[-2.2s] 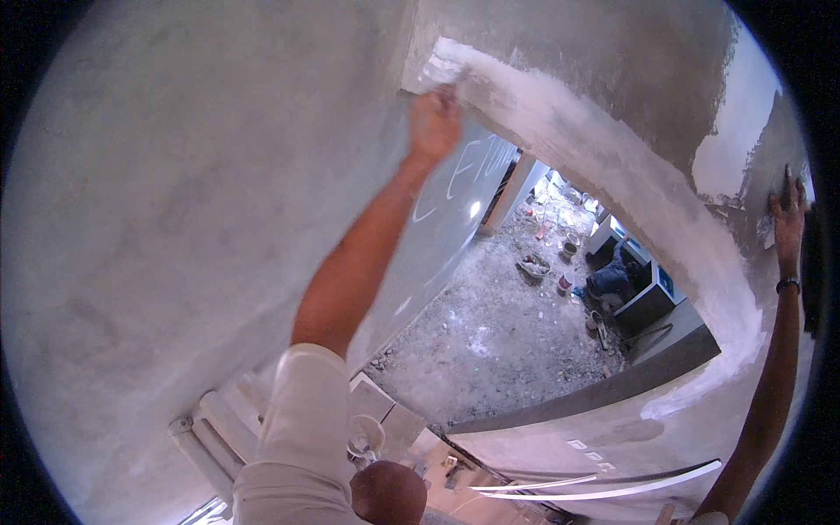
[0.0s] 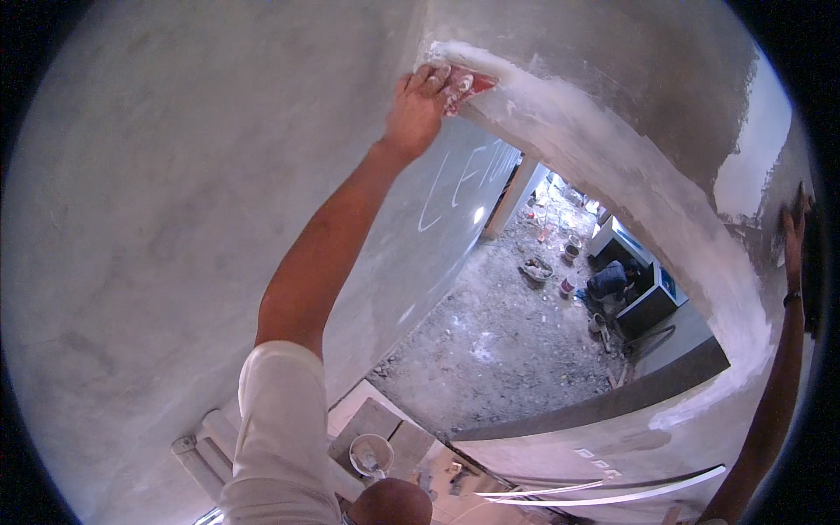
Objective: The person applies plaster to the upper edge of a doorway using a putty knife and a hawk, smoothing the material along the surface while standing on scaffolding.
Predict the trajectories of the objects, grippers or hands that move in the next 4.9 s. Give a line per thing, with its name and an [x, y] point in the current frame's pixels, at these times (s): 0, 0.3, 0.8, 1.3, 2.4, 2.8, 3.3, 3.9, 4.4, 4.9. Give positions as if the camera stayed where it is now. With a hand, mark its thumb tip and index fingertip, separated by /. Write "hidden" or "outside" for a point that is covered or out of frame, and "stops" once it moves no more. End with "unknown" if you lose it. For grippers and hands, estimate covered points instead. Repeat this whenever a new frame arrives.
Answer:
red putty knife: [466, 87] [453, 60] [414, 115] [444, 59] [461, 65] [421, 53] [412, 54] [424, 43] [608, 167] [479, 94]
left hand: [440, 100]/[468, 81] [434, 82]/[451, 62] [414, 137]/[418, 112] [453, 79]/[447, 65] [468, 87]/[463, 85] [417, 71]/[417, 60] [410, 68]/[406, 58] [423, 61]/[419, 53] [578, 173]/[575, 169] [480, 121]/[491, 95]

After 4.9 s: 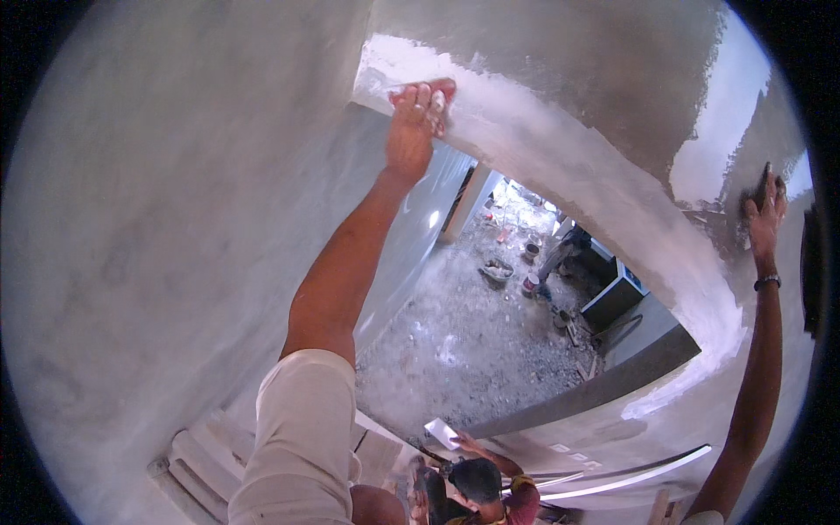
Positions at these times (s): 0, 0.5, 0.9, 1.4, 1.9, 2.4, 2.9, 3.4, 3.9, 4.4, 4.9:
red putty knife: [428, 97] [374, 52] [515, 159] [419, 116] [373, 82] [523, 184] [484, 172] [457, 106] [578, 246] [539, 216] [466, 121]
left hand: [429, 124]/[439, 97] [376, 74]/[377, 62] [481, 174]/[484, 164] [428, 141]/[439, 117] [375, 106]/[370, 96] [523, 194]/[520, 177] [480, 208]/[500, 187] [452, 134]/[446, 118] [576, 257]/[589, 232] [532, 254]/[553, 235] [467, 137]/[463, 115]

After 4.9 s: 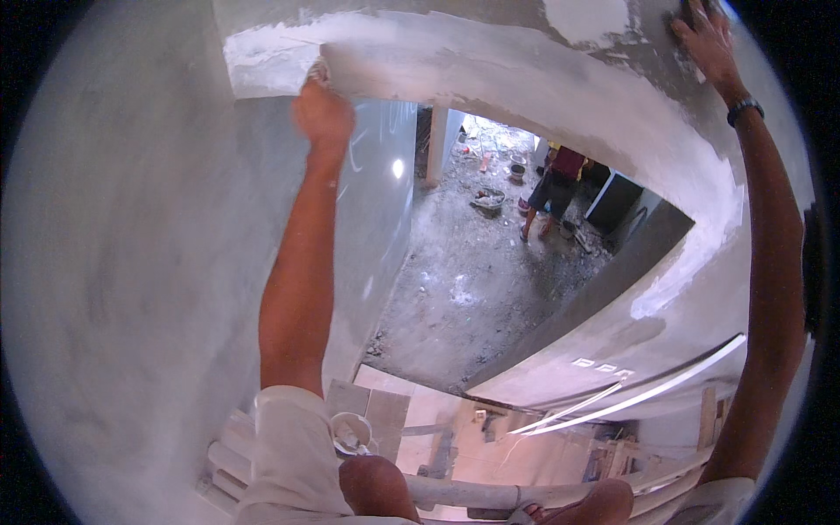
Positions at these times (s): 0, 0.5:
red putty knife: [320, 67] [531, 134]
left hand: [326, 80]/[318, 63] [533, 158]/[545, 126]

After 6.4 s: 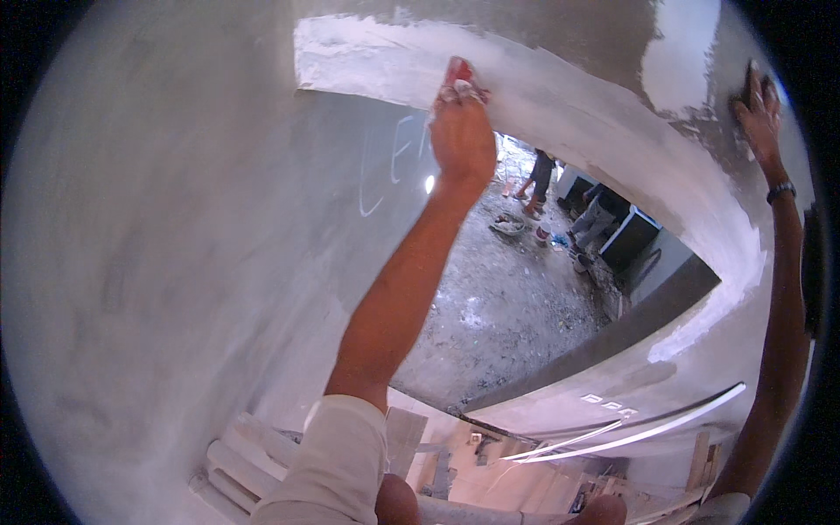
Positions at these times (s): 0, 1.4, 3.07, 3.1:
red putty knife: [461, 79] [641, 276] [573, 247] [590, 260]
left hand: [471, 107]/[464, 80] [620, 286]/[623, 273] [369, 366]/[358, 334] [337, 363]/[324, 332]

